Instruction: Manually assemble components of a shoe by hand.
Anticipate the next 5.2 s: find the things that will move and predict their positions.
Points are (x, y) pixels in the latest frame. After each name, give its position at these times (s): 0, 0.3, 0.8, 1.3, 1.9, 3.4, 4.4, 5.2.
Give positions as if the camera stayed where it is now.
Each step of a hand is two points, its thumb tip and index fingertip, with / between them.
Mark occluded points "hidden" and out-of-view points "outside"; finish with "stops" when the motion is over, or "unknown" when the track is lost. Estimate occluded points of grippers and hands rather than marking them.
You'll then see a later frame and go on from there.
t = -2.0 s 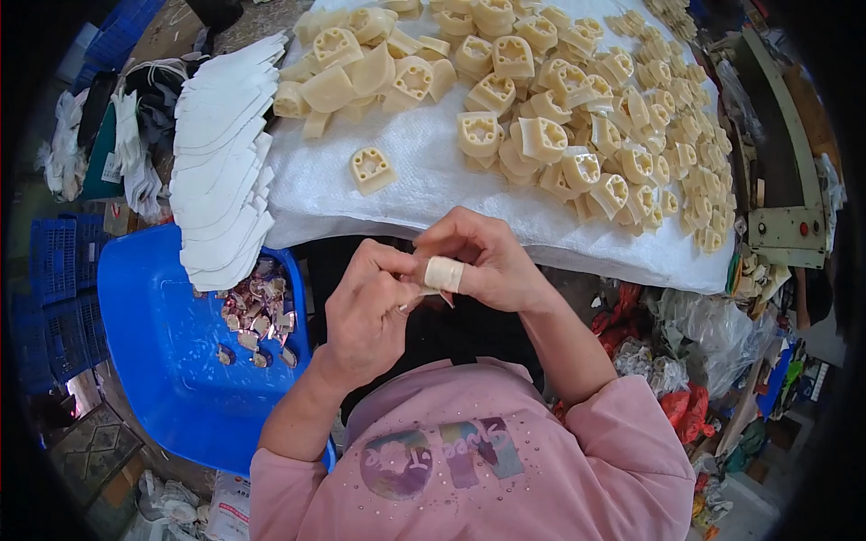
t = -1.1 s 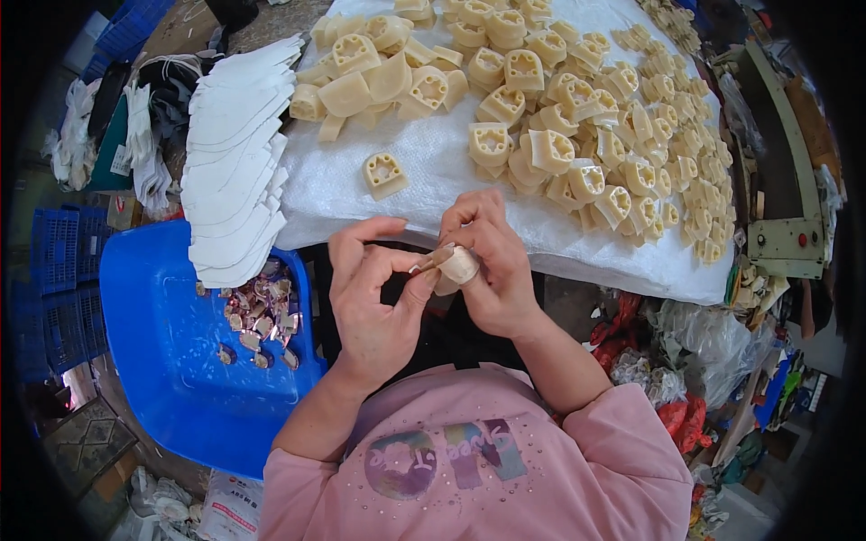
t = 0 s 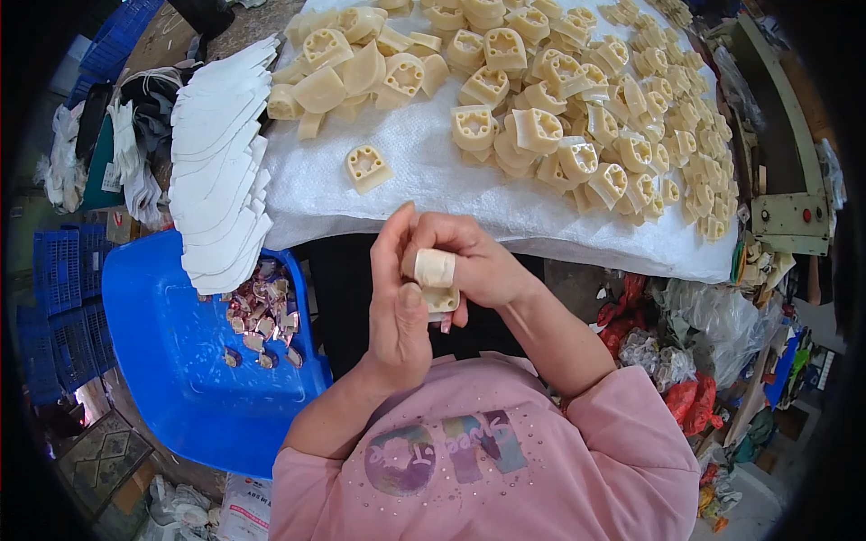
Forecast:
beige shoe heel with metallic pink cover: (438, 296) (418, 280) (403, 262) (414, 253) (421, 273) (265, 303) hidden hidden
left hand: (401, 288)/(402, 207) (395, 283)/(388, 219) (379, 262)/(373, 197) (438, 280)/(385, 204) (431, 278)/(411, 236) (276, 307)/(248, 288) (282, 246)/(272, 217) (246, 260)/(234, 247)
right hand: (410, 261)/(417, 275) (411, 281)/(385, 265) (413, 261)/(390, 222) (420, 255)/(424, 228) (429, 239)/(430, 234) (341, 213)/(324, 191) (248, 202)/(229, 196) (233, 205)/(221, 196)

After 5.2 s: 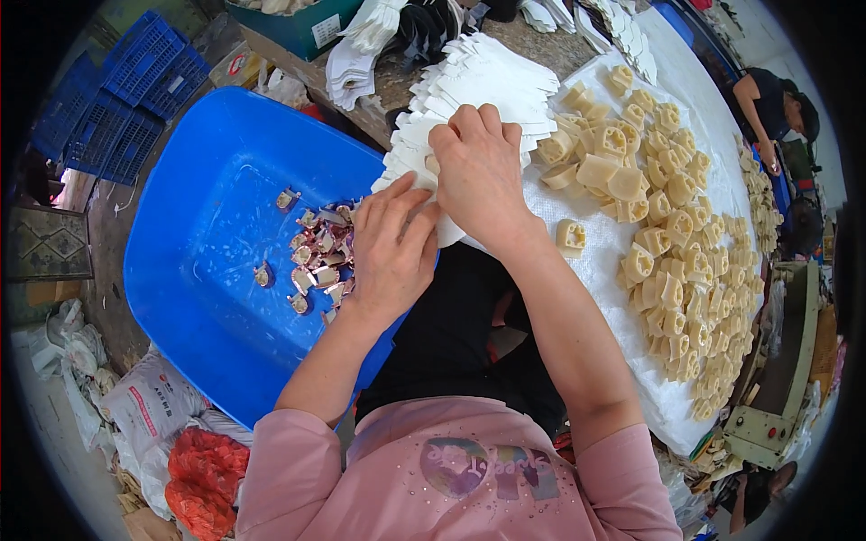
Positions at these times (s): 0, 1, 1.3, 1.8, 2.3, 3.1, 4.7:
beige plastic shoe heel: (570, 238) (570, 238) (569, 226) (593, 311) (584, 326) (581, 305) (544, 291)
curved white and metallic pink strip: hidden (504, 255) (502, 254) (551, 279) (554, 289) (564, 295) (569, 278)
left hand: (424, 224)/(435, 208) (497, 258)/(513, 250) (495, 257)/(512, 239) (547, 285)/(567, 276) (556, 306)/(572, 294) (559, 299)/(558, 285) (525, 300)/(545, 302)
right hand: (448, 172)/(445, 156) (578, 270)/(583, 239) (579, 257)/(573, 218) (583, 319)/(616, 299) (578, 325)/(609, 321) (586, 326)/(599, 310) (565, 340)/(584, 320)

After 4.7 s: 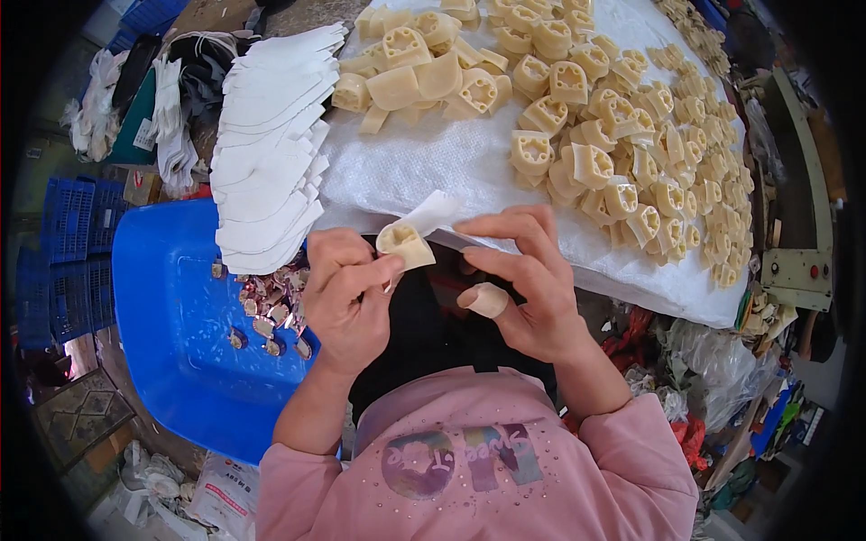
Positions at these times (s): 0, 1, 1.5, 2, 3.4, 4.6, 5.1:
beige plastic shoe heel: (405, 246) (459, 268) (465, 282) (461, 263) (478, 250) (456, 269) (446, 253)
curved white and metallic pink strip: (428, 216) (472, 261) (480, 290) (456, 241) (457, 256) (443, 250) (426, 252)
left hand: (394, 264)/(398, 262) (441, 274)/(442, 274) (452, 287)/(448, 289) (452, 263)/(445, 253) (450, 300)/(457, 233) (436, 259)/(428, 205) (379, 259)/(420, 183)
right hand: (460, 288)/(461, 259) (487, 266)/(470, 246) (462, 265)/(451, 227) (468, 252)/(466, 239) (480, 268)/(486, 198) (469, 263)/(438, 233) (489, 237)/(464, 206)

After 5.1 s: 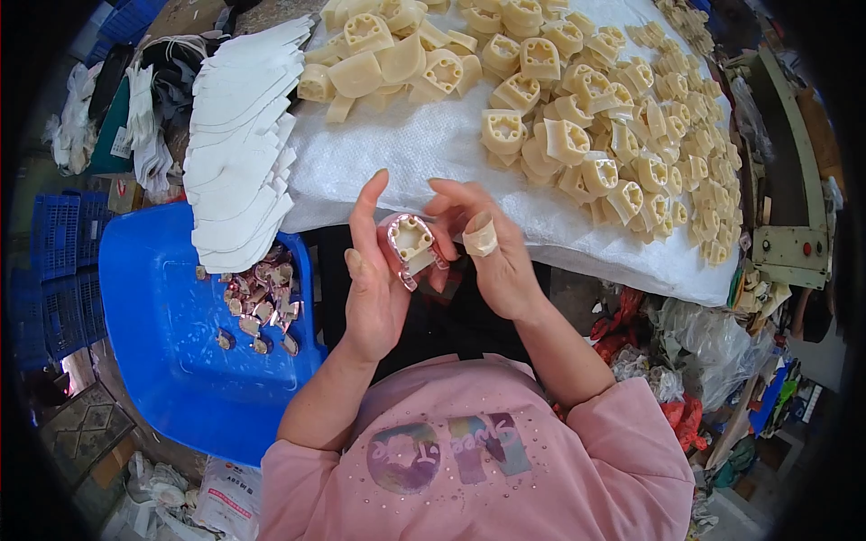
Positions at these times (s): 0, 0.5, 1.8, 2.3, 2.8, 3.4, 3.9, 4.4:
beige plastic shoe heel: (411, 245) (433, 250) (430, 256) (410, 260) (325, 267) hidden hidden hidden
curved white and metallic pink strip: (390, 245) (426, 276) (441, 274) (417, 251) (332, 260) hidden hidden hidden
curved white and metallic pink strip: hidden hidden hidden hidden hidden hidden (237, 223) (323, 183)
left hand: (337, 255)/(383, 176) (437, 271)/(419, 218) (451, 251)/(421, 235) (424, 278)/(422, 266) (332, 278)/(319, 264) (249, 221)/(244, 193) (224, 176)/(239, 140) (286, 257)/(324, 186)
right hand: (453, 225)/(428, 195) (462, 208)/(444, 220) (451, 234)/(431, 219) (429, 267)/(416, 241) (361, 236)/(346, 206) (300, 160)/(304, 151) (267, 249)/(258, 239) (433, 188)/(424, 164)

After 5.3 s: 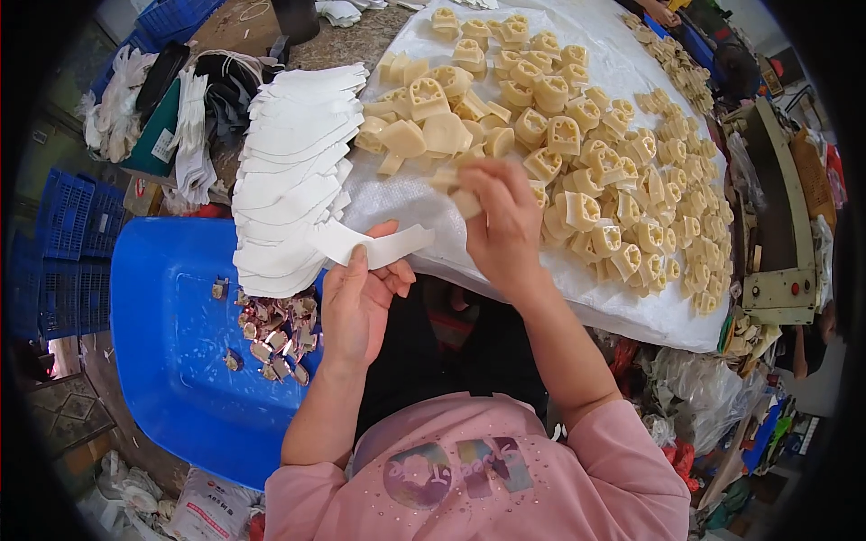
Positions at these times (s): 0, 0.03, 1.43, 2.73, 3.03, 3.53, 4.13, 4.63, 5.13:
curved white and metallic pink strip: (372, 248) (374, 248) (424, 286) (454, 293) (456, 302) (436, 277) (492, 298) (478, 291) (488, 337)
beige plastic shoe heel: (449, 179) (447, 194) (476, 298) (472, 296) (475, 314) (450, 283) (479, 312) (465, 293) (472, 329)
left hand: (363, 246)/(391, 223) (361, 246)/(390, 223) (437, 293)/(455, 270) (447, 299)/(448, 274) (467, 300)/(455, 296) (444, 299)/(447, 293) (463, 322)/(466, 322) (454, 306)/(454, 297) (464, 325)/(461, 330)
right hand: (476, 204)/(462, 176) (477, 217)/(460, 189) (476, 296)/(496, 281) (473, 297)/(473, 286) (477, 315)/(463, 303) (462, 307)/(463, 289) (518, 302)/(495, 291) (487, 304)/(466, 288) (476, 326)/(467, 298)

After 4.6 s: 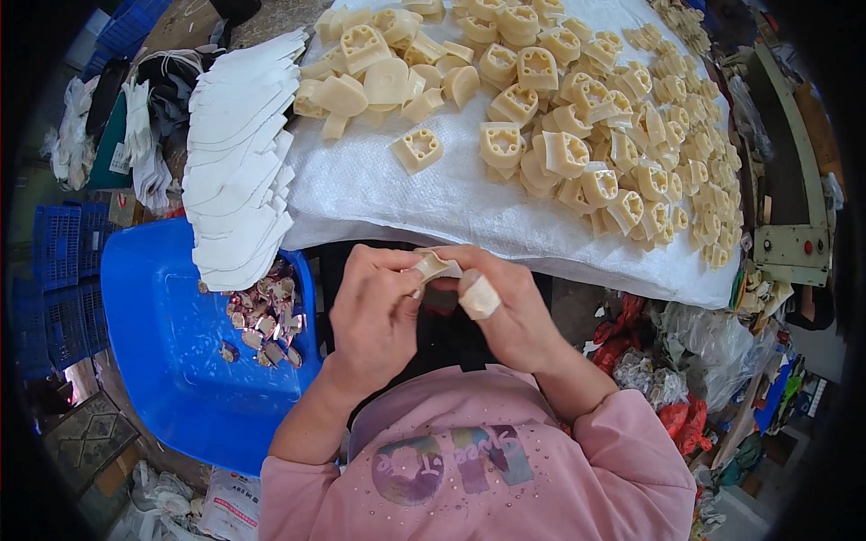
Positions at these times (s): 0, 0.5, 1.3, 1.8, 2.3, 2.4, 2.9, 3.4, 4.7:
curved white and metallic pink strip: (445, 265) (462, 317) (457, 278) (489, 354) hidden hidden hidden (489, 385) (489, 316)
beige plastic shoe heel: (429, 269) (443, 309) (469, 300) (470, 352) (471, 403) (469, 397) (505, 427) (491, 396) (490, 324)
left hand: (419, 284)/(415, 277) (434, 304)/(427, 314) (458, 292)/(445, 288) (459, 352)/(453, 357) (454, 396)/(471, 309) (465, 395)/(483, 317) (487, 444)/(495, 342) (474, 387)/(482, 337) (517, 360)/(478, 276)
right hand: (455, 280)/(433, 263) (447, 306)/(436, 273) (474, 274)/(470, 270) (514, 353)/(496, 316) (475, 427)/(482, 416) (473, 419)/(477, 396) (500, 410)/(481, 401) (500, 394)/(485, 375) (501, 333)/(492, 306)

